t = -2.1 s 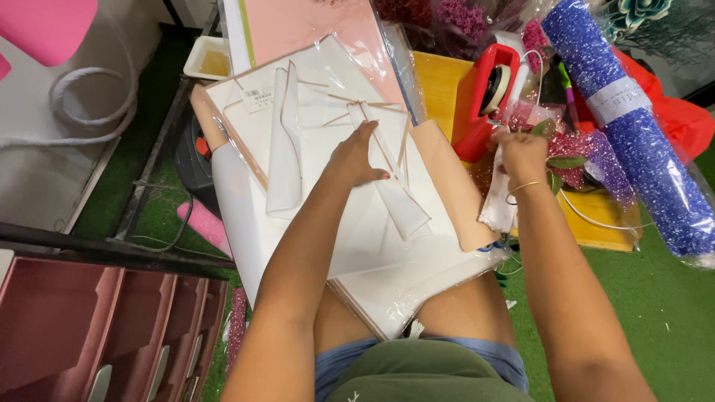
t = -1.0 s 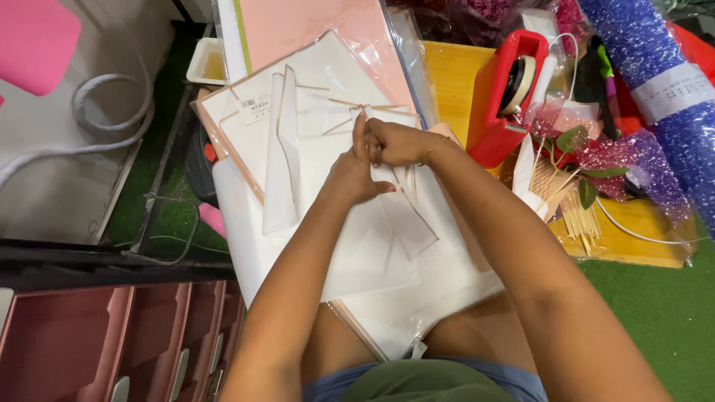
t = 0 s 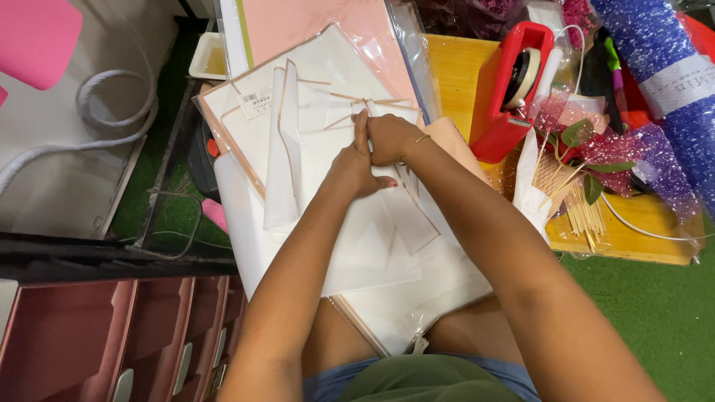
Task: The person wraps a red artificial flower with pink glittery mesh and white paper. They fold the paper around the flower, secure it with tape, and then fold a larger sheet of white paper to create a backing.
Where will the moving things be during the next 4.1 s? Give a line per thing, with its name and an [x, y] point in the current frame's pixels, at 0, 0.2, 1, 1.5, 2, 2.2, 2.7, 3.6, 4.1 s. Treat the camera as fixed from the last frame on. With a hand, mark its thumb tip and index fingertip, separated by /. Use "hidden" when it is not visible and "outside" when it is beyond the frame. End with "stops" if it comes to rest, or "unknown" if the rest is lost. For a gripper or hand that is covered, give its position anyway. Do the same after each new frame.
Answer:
left hand: [391, 189]/[360, 116] [396, 185]/[364, 111] [393, 187]/[372, 130] [392, 187]/[372, 127] [391, 185]/[370, 123] [392, 189]/[372, 122] [376, 172]/[369, 147] [378, 185]/[355, 120] [376, 181]/[362, 143]
right hand: [365, 159]/[367, 143] [370, 162]/[370, 114] [529, 111]/[527, 117] [526, 122]/[525, 132] [478, 143]/[477, 142] [399, 190]/[398, 176] [389, 211]/[388, 197] [366, 155]/[364, 114] [369, 153]/[375, 107]

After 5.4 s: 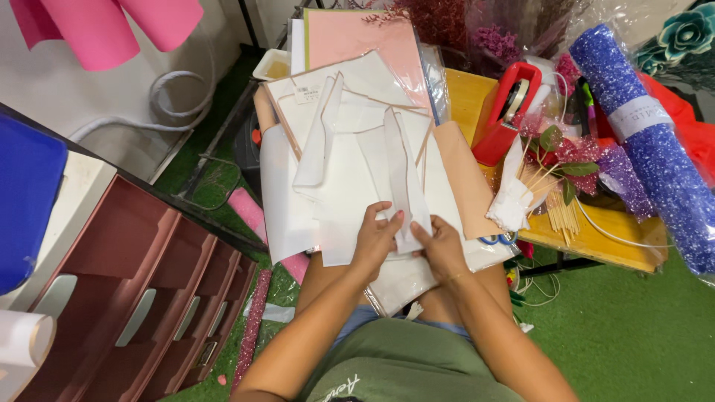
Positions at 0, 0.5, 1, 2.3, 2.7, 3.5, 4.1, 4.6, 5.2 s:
folded white wrapping paper with gold edge: [399, 181] [416, 216] [412, 209] [426, 182] [444, 166] stops
folded white wrapping paper with gold edge: [318, 134] [318, 134] [318, 134] [341, 165] [344, 186] [340, 188] [337, 185] stops
red flower bouquet with pink glitter mesh: [538, 156] [538, 156] [538, 156] [482, 158] [389, 184] stops
left hand: [401, 213]/[390, 207] [400, 281]/[405, 264] [399, 273]/[396, 245] [332, 199]/[322, 194] [349, 234]/[340, 226] [356, 239]/[346, 230] [357, 238]/[351, 232] [356, 242]/[351, 235] [362, 249]/[359, 241]
right hand: [411, 223]/[414, 221] [424, 185]/[434, 173] [402, 226]/[410, 220] [436, 247]/[444, 234] [379, 254]/[392, 249] [371, 249]/[383, 243] [380, 250]/[390, 254] [374, 254]/[386, 262] [376, 259]/[390, 266]

